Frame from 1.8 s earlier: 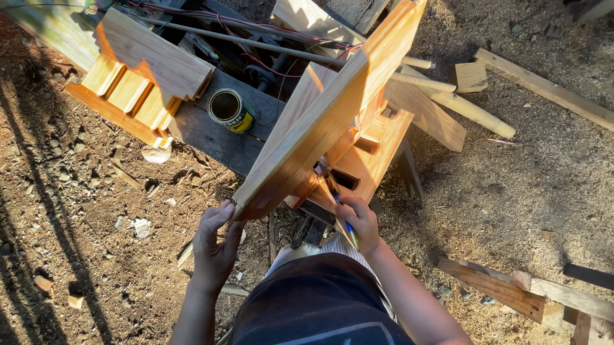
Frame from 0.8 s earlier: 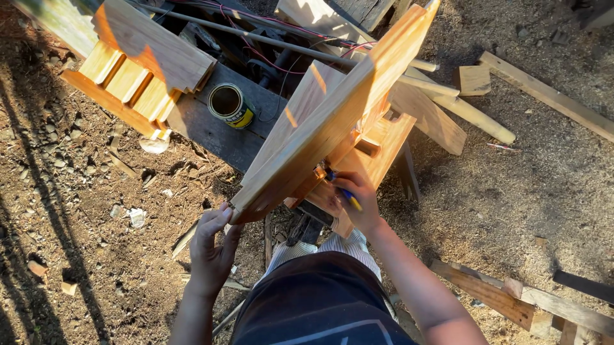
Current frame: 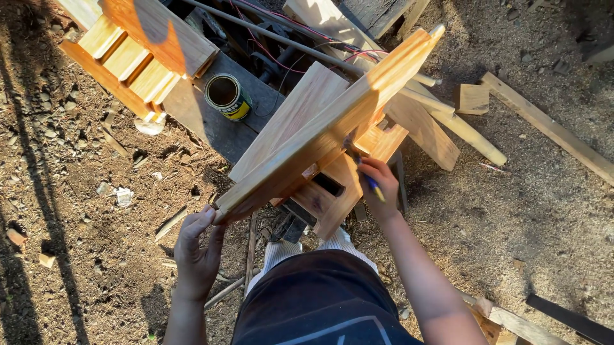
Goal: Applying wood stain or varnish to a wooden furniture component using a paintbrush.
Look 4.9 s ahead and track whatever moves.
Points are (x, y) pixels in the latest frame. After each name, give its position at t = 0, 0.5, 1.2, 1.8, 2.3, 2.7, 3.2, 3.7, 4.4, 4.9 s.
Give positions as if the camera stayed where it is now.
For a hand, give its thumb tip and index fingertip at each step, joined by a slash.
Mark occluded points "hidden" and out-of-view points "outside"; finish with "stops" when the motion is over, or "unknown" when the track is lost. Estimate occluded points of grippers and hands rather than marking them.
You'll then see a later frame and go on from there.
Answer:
blue-handled paintbrush: (363, 169) (369, 171) (357, 182) (357, 171) (363, 164) (398, 154) (411, 110) (399, 112) (350, 150) (354, 158)
slatted wooden furniture panel: (326, 137) (319, 139) (315, 140) (314, 138) (312, 139) (307, 135) (297, 137) (295, 138) (300, 134) (300, 132)
left hand: (224, 227)/(213, 215) (217, 223)/(205, 213) (215, 225)/(204, 215) (211, 226)/(199, 214) (208, 227)/(196, 213) (199, 226)/(185, 215) (185, 231)/(168, 223) (182, 230)/(162, 222) (192, 227)/(177, 218) (194, 225)/(178, 215)
right hand: (357, 173)/(360, 165) (364, 174)/(365, 171) (352, 187)/(355, 185) (350, 176)/(352, 174) (354, 166)/(359, 161) (392, 153)/(394, 149) (411, 110)/(417, 104) (397, 110)/(397, 105) (342, 157)/(342, 148) (351, 163)/(352, 158)

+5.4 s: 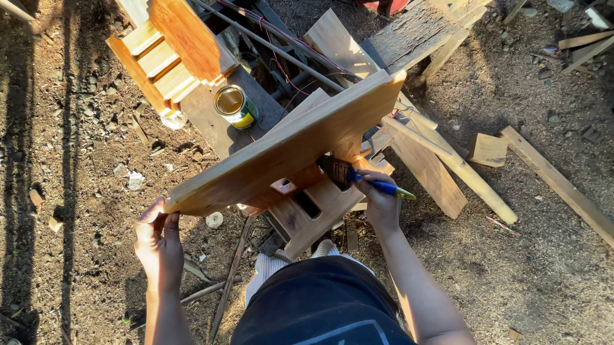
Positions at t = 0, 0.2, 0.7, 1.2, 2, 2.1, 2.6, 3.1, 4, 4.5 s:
blue-handled paintbrush: (360, 178) (360, 177) (334, 162) (355, 159) (400, 143) (408, 149) (412, 166) (434, 141) (478, 122) (386, 149)
slatted wooden furniture panel: (293, 151) (290, 148) (270, 123) (257, 121) (283, 143) (282, 149) (307, 150) (322, 150) (315, 110) (321, 106)
left hand: (175, 217)/(162, 205) (172, 204)/(162, 196) (147, 159)/(150, 147) (141, 154)/(139, 140) (197, 157)/(199, 151) (197, 161)/(199, 156) (245, 192)/(235, 178) (260, 170)/(250, 163) (239, 113)/(228, 114) (242, 93)/(228, 92)
right hand: (361, 183)/(365, 177) (363, 182)/(367, 177) (332, 168)/(335, 166) (359, 163)/(361, 161) (419, 150)/(417, 148) (432, 157)/(424, 155) (428, 181)/(419, 182) (458, 152)/(439, 158) (499, 134)/(486, 133) (404, 147)/(405, 149)

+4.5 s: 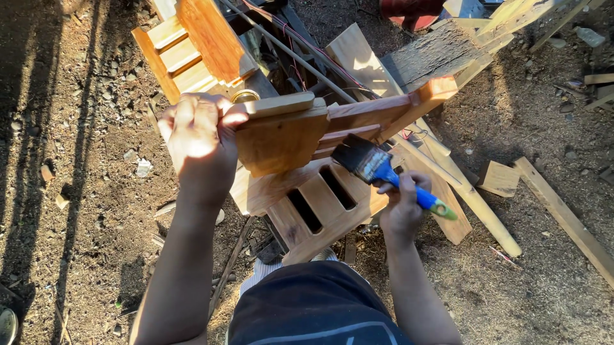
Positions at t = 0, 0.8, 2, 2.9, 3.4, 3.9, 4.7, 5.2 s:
blue-handled paintbrush: (388, 174) (358, 171) (358, 154) (361, 177) (357, 163) (322, 164) (338, 156) (355, 153)
slatted wooden furniture panel: (321, 129) (295, 117) (266, 104) (282, 103) (284, 100) (287, 102) (283, 101) (274, 98)
left hand: (240, 110)/(226, 108) (188, 111)/(184, 108) (166, 114)/(164, 102) (176, 106)/(187, 96) (227, 85)/(199, 85) (238, 83)/(211, 85) (221, 77)/(194, 86) (195, 80)/(178, 89)
right hand: (407, 175)/(407, 177) (364, 173)/(368, 172) (365, 162)/(366, 157) (367, 196)/(358, 190) (358, 182)/(366, 169) (328, 173)/(331, 163) (339, 161)/(344, 157) (355, 165)/(360, 161)

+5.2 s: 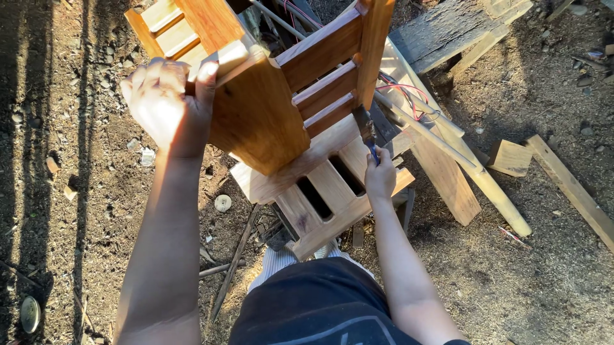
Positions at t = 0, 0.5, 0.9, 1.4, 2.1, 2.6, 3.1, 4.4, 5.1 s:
blue-handled paintbrush: (370, 141) (327, 166) (362, 132) (337, 150) (375, 92) (322, 140) (378, 96) (354, 104) (364, 106)
slatted wooden furniture panel: (293, 88) (295, 89) (297, 93) (290, 91) (288, 91) (287, 86) (291, 91) (288, 92) (280, 91)
left hand: (209, 71)/(190, 81) (213, 72)/(192, 83) (216, 73)/(193, 86) (203, 74)/(185, 84) (219, 73)/(196, 85) (212, 58)/(195, 75) (220, 63)/(197, 78) (209, 69)/(187, 77) (207, 67)/(183, 77)
right hand: (370, 153)/(375, 149) (334, 178)/(337, 168) (367, 143)/(372, 141) (345, 162)/(350, 156) (380, 102)/(387, 106) (335, 149)/(344, 147) (381, 108)/(386, 110) (362, 115)/(369, 114) (366, 130)/(375, 114)

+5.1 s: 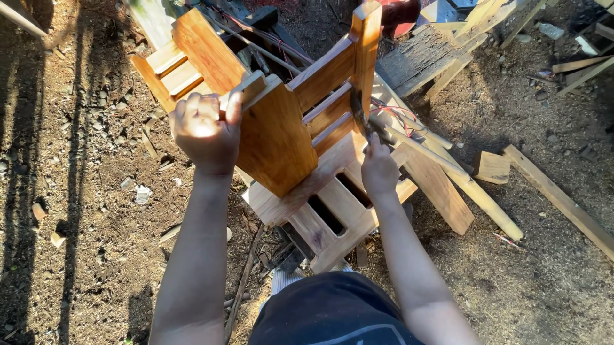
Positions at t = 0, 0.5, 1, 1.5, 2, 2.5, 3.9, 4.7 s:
blue-handled paintbrush: (365, 125) (372, 110) (360, 133) (333, 162) (371, 129) (342, 141) (366, 90) (365, 98)
left hand: (239, 92)/(216, 102) (236, 93)/(216, 104) (235, 95)/(216, 106) (235, 93)/(216, 102) (235, 94)/(216, 102) (234, 94)/(217, 101) (243, 100)/(222, 106) (248, 105)/(227, 110)
right hand: (368, 145)/(375, 131) (375, 132)/(385, 114) (367, 153)/(370, 141) (344, 172)/(348, 165) (369, 144)/(371, 141) (353, 151)/(359, 150) (374, 123)/(386, 98) (368, 127)/(379, 109)

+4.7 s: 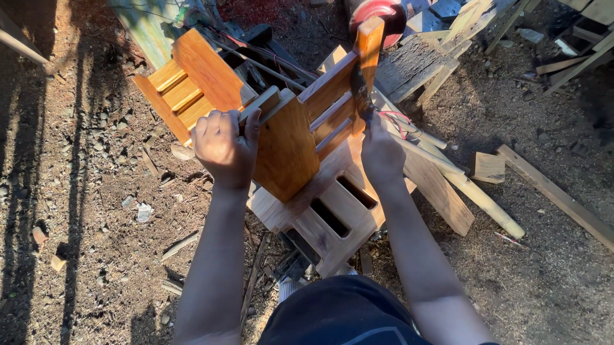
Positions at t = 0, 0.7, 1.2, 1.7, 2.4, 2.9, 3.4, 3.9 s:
blue-handled paintbrush: (364, 103) (342, 113) (355, 94) (329, 118) (376, 108) (425, 128) (399, 175) (405, 167)
slatted wooden furniture panel: (309, 119) (307, 120) (305, 124) (301, 116) (299, 122) (305, 139) (316, 153) (297, 187)
left hand: (257, 111)/(237, 116) (256, 110)/(234, 119) (254, 114)/(236, 124) (247, 109)/(231, 124) (252, 111)/(232, 118) (249, 141)/(229, 148) (271, 173)/(250, 179) (247, 227)/(232, 239)
right hand: (368, 130)/(377, 113) (354, 128)/(358, 125) (363, 101)/(371, 101) (342, 139)/(343, 133) (384, 122)/(385, 127) (424, 141)/(419, 141) (395, 166)/(388, 173) (396, 177)/(394, 172)

